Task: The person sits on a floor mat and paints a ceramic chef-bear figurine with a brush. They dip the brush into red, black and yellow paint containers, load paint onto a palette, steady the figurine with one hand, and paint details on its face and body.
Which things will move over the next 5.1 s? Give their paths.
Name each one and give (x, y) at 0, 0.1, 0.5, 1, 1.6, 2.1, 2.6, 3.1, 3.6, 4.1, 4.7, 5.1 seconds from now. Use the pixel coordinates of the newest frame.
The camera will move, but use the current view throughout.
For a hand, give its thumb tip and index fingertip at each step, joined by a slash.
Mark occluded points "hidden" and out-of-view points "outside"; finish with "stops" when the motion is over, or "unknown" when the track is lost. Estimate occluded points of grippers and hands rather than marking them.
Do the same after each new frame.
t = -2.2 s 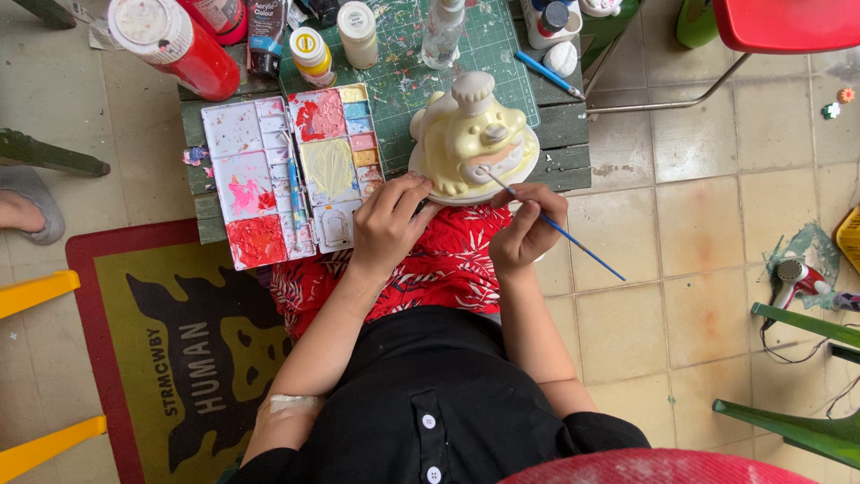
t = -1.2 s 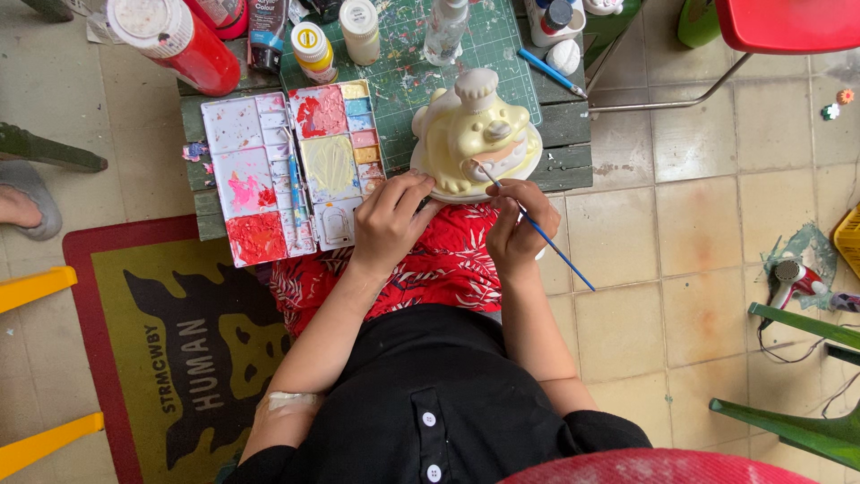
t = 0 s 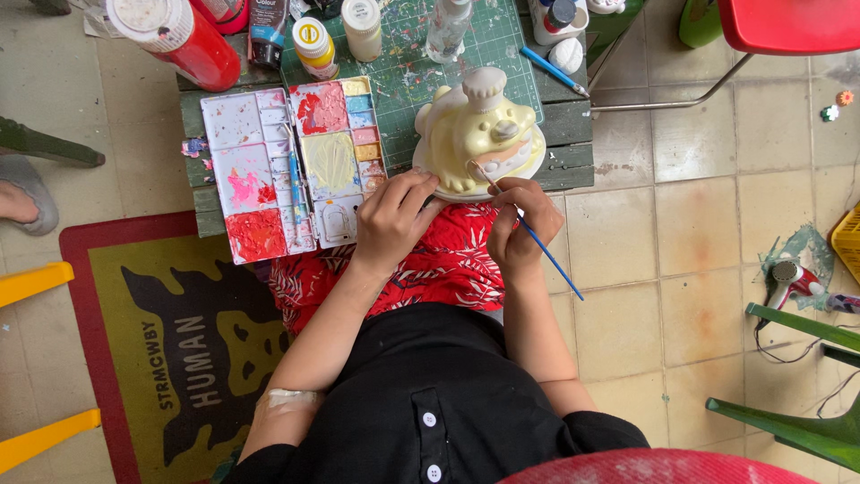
thin blue paintbrush: (529, 230) (531, 230) (552, 232) (545, 227) (532, 230) (540, 233) (557, 224) (557, 218) (565, 203) (588, 192) (553, 214) (535, 229)
right hand: (510, 198)/(503, 196) (513, 197)/(507, 194) (532, 201)/(529, 196) (518, 200)/(513, 194) (510, 195)/(504, 195) (515, 203)/(509, 198) (532, 197)/(525, 192) (534, 195)/(527, 190) (548, 183)/(537, 178) (566, 177)/(553, 172) (533, 191)/(524, 186) (516, 197)/(510, 194)

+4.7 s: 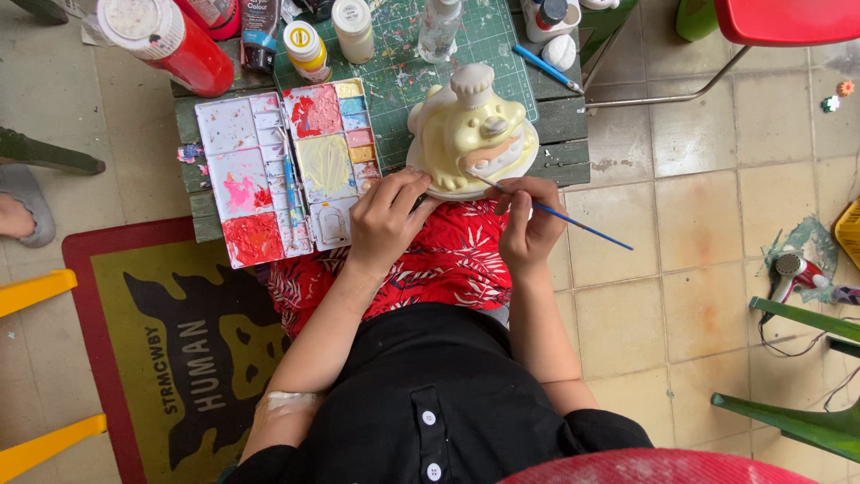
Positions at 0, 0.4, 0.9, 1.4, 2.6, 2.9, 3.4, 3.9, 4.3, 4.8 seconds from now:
pale yellow ceramic figurine with chef hat: (472, 132) (471, 131) (471, 130) (471, 131) (469, 130) (480, 123) (517, 117) (484, 112) (481, 107) (471, 112)
thin blue paintbrush: (551, 211) (533, 226) (536, 227) (555, 226) (579, 202) (591, 222) (450, 129) (463, 233) (440, 222) (469, 224)
left hand: (431, 198)/(425, 182) (431, 197)/(425, 180) (430, 198)/(425, 179) (430, 198)/(425, 180) (431, 197)/(424, 179) (444, 189)/(434, 171) (452, 187)/(446, 163) (429, 163)/(427, 134) (430, 162)/(424, 136) (420, 167)/(415, 143)
right hand: (530, 189)/(521, 184) (513, 196)/(506, 192) (514, 196)/(504, 193) (528, 196)/(518, 193) (553, 186)/(541, 181) (571, 206)/(571, 197) (434, 134)/(441, 124) (450, 224)/(448, 220) (422, 214)/(421, 209) (453, 221)/(458, 216)

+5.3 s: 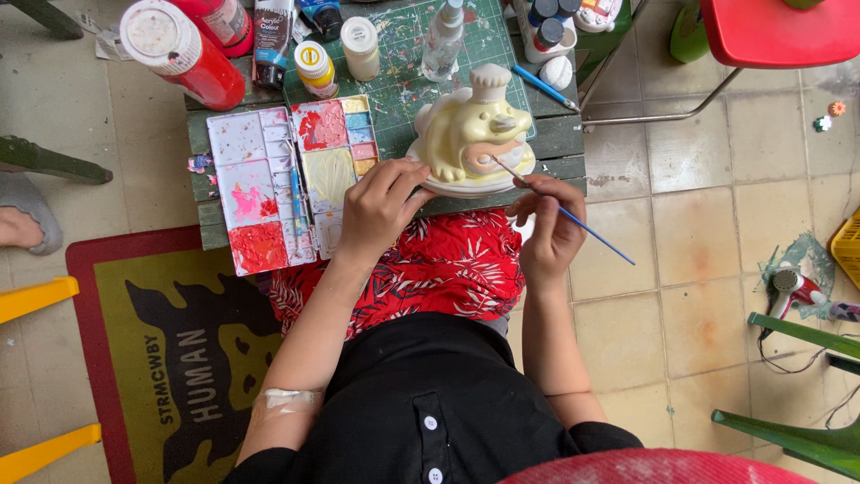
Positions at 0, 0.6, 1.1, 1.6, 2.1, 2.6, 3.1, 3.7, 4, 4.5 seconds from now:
left hand: (430, 191)/(424, 170) (448, 198)/(445, 175) stops
right hand: (544, 196)/(544, 188) (525, 187)/(526, 182) (529, 187)/(527, 181) (533, 185)/(530, 179) (546, 187)/(544, 179) (531, 186)/(528, 181) (531, 187)/(527, 183) (534, 190)/(529, 185) stops

